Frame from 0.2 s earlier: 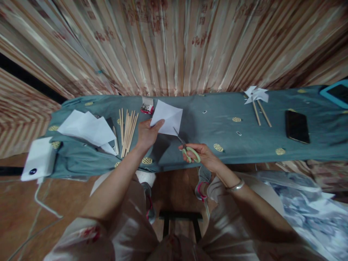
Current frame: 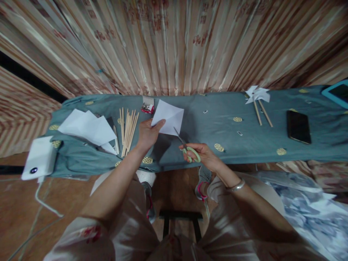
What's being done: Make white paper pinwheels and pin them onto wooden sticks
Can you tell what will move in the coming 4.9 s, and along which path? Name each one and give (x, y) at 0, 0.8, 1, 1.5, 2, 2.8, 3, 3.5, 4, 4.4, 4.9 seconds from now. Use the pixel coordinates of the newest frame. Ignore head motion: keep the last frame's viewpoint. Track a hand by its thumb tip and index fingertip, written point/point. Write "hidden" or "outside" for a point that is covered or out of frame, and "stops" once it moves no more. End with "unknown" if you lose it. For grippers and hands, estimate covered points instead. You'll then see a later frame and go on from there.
creased white paper square: (168, 118) (170, 119) (170, 119) (170, 120) (171, 120) (171, 121) (171, 121) (159, 117) (178, 138) (180, 135) (175, 122)
scissors with pale green handles: (186, 146) (186, 146) (186, 146) (185, 146) (185, 146) (185, 146) (184, 146) (187, 146) (200, 125) (198, 126) (194, 123)
left hand: (165, 121)/(163, 124) (167, 122)/(166, 125) (166, 122)/(165, 125) (168, 123)/(166, 125) (168, 123)/(167, 126) (169, 123)/(167, 126) (168, 123)/(167, 125) (157, 120)/(155, 120) (175, 140)/(170, 141) (175, 131)/(173, 135) (185, 132)/(181, 127)
right hand: (185, 154)/(180, 150) (185, 154)/(180, 149) (185, 154)/(180, 149) (184, 153)/(180, 149) (183, 153)/(179, 149) (183, 153)/(180, 149) (183, 153)/(179, 149) (185, 153)/(182, 150) (191, 133)/(194, 126) (190, 136)/(191, 128) (184, 125)/(189, 120)

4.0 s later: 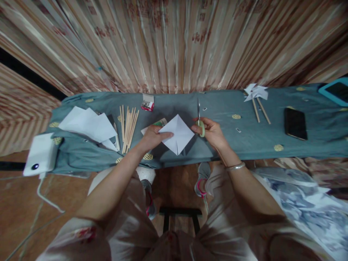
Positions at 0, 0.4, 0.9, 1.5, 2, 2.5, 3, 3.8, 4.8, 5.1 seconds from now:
creased white paper square: (177, 134) (180, 131) (175, 118) (172, 116) (155, 109) (152, 107) (157, 109) (158, 110) (161, 111) (164, 111)
scissors with pale green handles: (200, 121) (197, 122) (194, 119) (190, 121) (178, 139) (175, 142) (175, 141) (176, 140) stops
left hand: (174, 136)/(170, 138) (174, 127)/(173, 131) (184, 128)/(181, 123) (176, 123)/(171, 123) (161, 112)/(156, 111) (159, 110)/(153, 106) (163, 113)/(158, 115) (164, 114)/(158, 117) (165, 117)/(161, 118) (166, 120)/(162, 121)
right hand: (190, 129)/(193, 122) (189, 132)/(191, 125) (183, 122)/(188, 117) (180, 123)/(185, 123) (174, 144)/(173, 144) (172, 148)/(170, 148) (171, 148)/(169, 146) (170, 147)/(169, 145) stops

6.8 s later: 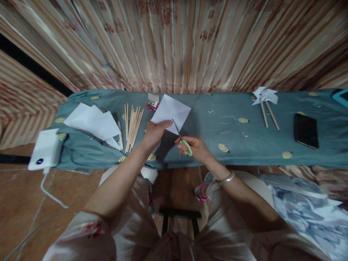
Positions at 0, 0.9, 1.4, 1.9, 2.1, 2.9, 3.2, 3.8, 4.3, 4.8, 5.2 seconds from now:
creased white paper square: (171, 114) (164, 111) (184, 132) (192, 124) (194, 119) (180, 113) (167, 105) (171, 106) stops
scissors with pale green handles: (182, 140) (190, 133) (207, 118) (216, 113) (220, 111) (207, 113) (194, 131) (185, 141) stops
left hand: (173, 122)/(169, 123) (165, 117)/(162, 112) (180, 136)/(179, 133) (181, 133)/(181, 134) (180, 129)/(178, 130) (175, 114)/(174, 116) (161, 109)/(163, 110) (165, 110)/(169, 112) (168, 113)/(171, 113) stops
right hand: (176, 147)/(176, 144) (187, 135)/(184, 138) (192, 122)/(197, 118) unknown

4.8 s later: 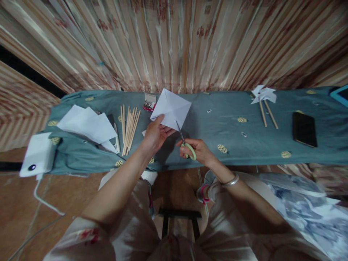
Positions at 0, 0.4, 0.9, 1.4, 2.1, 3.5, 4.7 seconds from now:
creased white paper square: (171, 109) (171, 109) (173, 111) (175, 113) (175, 113) (168, 109) (190, 128)
scissors with pale green handles: (184, 142) (184, 142) (184, 140) (185, 140) (185, 140) (184, 144) (209, 127)
left hand: (165, 115)/(168, 116) (163, 115)/(168, 115) (167, 116)/(170, 117) (168, 118)/(171, 118) (168, 118)/(171, 119) (162, 114)/(163, 114) (180, 122)/(183, 127)
right hand: (178, 150)/(178, 148) (177, 150)/(178, 148) (177, 149)/(179, 146) (178, 149)/(180, 146) (177, 148)/(179, 145) (177, 151)/(180, 150) (196, 131)/(200, 127)

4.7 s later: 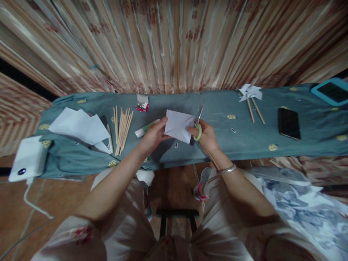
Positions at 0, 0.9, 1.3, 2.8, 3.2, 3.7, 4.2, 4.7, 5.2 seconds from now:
creased white paper square: (179, 126) (155, 108) (159, 109) (161, 111) (161, 112) (163, 113) stops
scissors with pale green handles: (198, 124) (183, 135) (177, 141) (178, 139) stops
left hand: (168, 120)/(173, 125) (163, 115)/(158, 112) (164, 116)/(160, 115) (168, 120)/(162, 115) (168, 121)/(162, 121) (169, 122)/(164, 122) (169, 122)/(164, 123) (170, 123)/(165, 124) (171, 123)/(167, 123)
right hand: (185, 128)/(189, 125) (176, 138)/(176, 139) (171, 148)/(172, 148) (171, 146)/(172, 146) stops

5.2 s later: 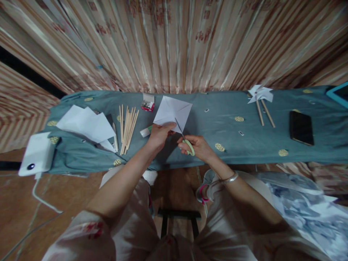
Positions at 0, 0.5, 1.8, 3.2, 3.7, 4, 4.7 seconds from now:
creased white paper square: (173, 114) (173, 114) (175, 120) (188, 136) stops
scissors with pale green handles: (184, 138) (184, 138) (213, 129) (214, 122) stops
left hand: (178, 124)/(173, 124) (178, 124)/(173, 125) (179, 128)/(174, 127) (184, 144)/(189, 142) (180, 147)/(186, 141) (173, 148)/(179, 143) (151, 134)/(149, 122)
right hand: (176, 147)/(179, 145) (176, 146)/(179, 146) (212, 132)/(217, 126) (201, 125)/(204, 118) (198, 130)/(201, 119) stops

